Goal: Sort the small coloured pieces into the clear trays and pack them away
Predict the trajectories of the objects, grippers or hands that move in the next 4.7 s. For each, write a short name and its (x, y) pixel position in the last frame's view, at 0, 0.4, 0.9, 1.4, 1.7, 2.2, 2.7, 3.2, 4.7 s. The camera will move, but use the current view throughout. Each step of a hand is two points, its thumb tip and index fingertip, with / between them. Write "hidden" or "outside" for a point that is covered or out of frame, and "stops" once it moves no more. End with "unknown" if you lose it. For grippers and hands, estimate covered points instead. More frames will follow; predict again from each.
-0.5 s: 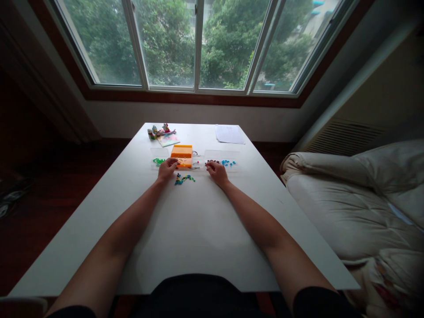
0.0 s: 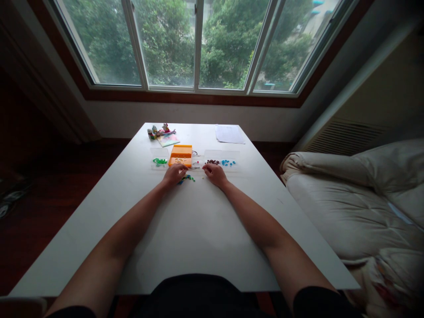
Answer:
left hand: (186, 171)/(188, 170) (194, 178)/(198, 176) (201, 187)/(206, 181) (200, 183)/(205, 179) (186, 168)/(189, 162) (178, 171)/(181, 171) (178, 173)/(179, 174) (189, 175)/(191, 174) (194, 182)/(200, 181)

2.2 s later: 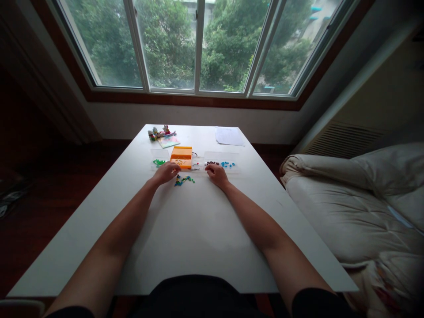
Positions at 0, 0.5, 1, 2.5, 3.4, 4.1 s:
left hand: (177, 172)/(180, 172) (178, 174)/(179, 175) (188, 176)/(190, 175) (193, 183)/(200, 182) (163, 161)/(167, 158) (173, 167)/(176, 165)
right hand: (210, 171)/(206, 171) (209, 171)/(205, 171) (208, 172)/(204, 172) (204, 173)/(202, 174) (204, 175)/(201, 175) (196, 180)/(189, 179)

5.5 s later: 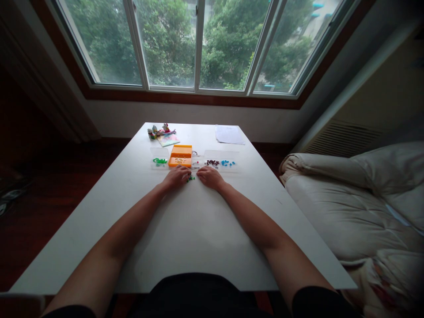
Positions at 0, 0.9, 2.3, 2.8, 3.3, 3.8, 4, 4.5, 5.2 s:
left hand: (189, 176)/(193, 174) (189, 175)/(191, 177) (178, 167)/(183, 163) (184, 173)/(186, 174) (186, 177)/(189, 178) (189, 177)/(193, 175) (185, 174)/(189, 172) (184, 173)/(186, 173) (178, 169)/(180, 170)
right hand: (200, 177)/(196, 177) (201, 174)/(197, 174) (194, 179)/(189, 177) (196, 176)/(191, 173) (227, 158)/(225, 153) (210, 165)/(206, 164) (198, 173)/(193, 173) (195, 177)/(190, 178) (194, 178)/(189, 178)

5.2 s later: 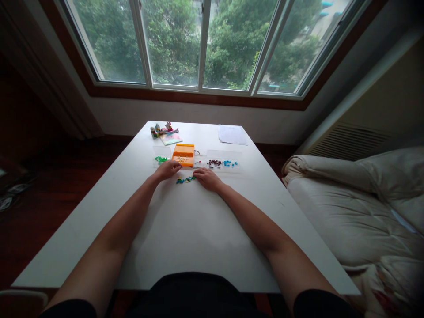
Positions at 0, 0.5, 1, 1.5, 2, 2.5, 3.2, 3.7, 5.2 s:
small yellow piece: (179, 178) (180, 177) (180, 173) (179, 166) (178, 161) hidden hidden hidden hidden
left hand: (181, 168)/(182, 169) (179, 177)/(180, 177) (181, 173)/(181, 174) (179, 169)/(181, 169) (178, 162)/(178, 160) (179, 164)/(180, 162) (183, 178)/(184, 178) (181, 170)/(183, 169) (195, 180)/(199, 181)
right hand: (197, 178)/(191, 177) (215, 162)/(211, 158) (215, 164)/(212, 162) (212, 165)/(210, 164) (212, 165)/(209, 164) (211, 165)/(208, 164) (211, 166)/(208, 165) (207, 168)/(204, 167) (207, 170)/(204, 170)

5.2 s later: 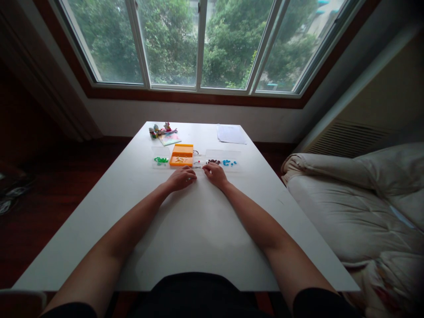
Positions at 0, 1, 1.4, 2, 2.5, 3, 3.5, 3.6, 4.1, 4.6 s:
small green piece: hidden hidden hidden hidden (194, 179) (160, 157) hidden hidden hidden hidden
left hand: (194, 180)/(198, 181) (168, 162)/(169, 157) (185, 170)/(187, 171) (193, 181)/(198, 180) (195, 180)/(196, 181) (161, 156)/(160, 156) (159, 157)/(158, 156) (161, 159)/(160, 157) (182, 177)/(183, 174) (189, 182)/(189, 176)
right hand: (205, 170)/(203, 170) (205, 170)/(202, 170) (205, 170)/(202, 170) (205, 170)/(202, 170) (205, 170)/(202, 170) (198, 178)/(194, 175) (198, 179)/(194, 178) (198, 179)/(194, 178) (203, 173)/(201, 174) (202, 176)/(200, 177)

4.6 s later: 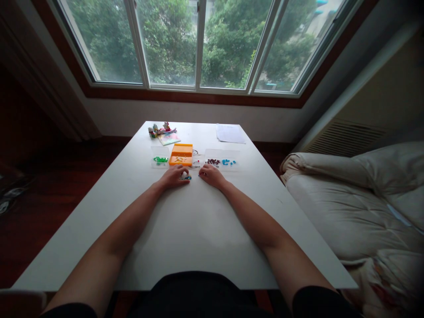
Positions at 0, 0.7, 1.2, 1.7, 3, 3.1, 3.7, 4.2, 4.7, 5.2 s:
small blue piece: (199, 175) (229, 160) hidden hidden hidden hidden hidden hidden hidden hidden
left hand: (189, 182)/(189, 175) (184, 170)/(187, 171) (180, 175)/(181, 175) (180, 174)/(182, 173) (173, 163)/(174, 162) (172, 163)/(172, 161) (170, 163)/(172, 159) (175, 167)/(178, 167) (177, 175)/(179, 174) (179, 176)/(180, 175)
right hand: (201, 175)/(200, 176) (230, 158)/(229, 159) (196, 177)/(191, 172) (196, 176)/(194, 175) (200, 174)/(196, 174) (200, 174)/(196, 174) (199, 172)/(194, 173) (189, 164)/(187, 160) (193, 170)/(189, 170) (194, 172)/(189, 171)

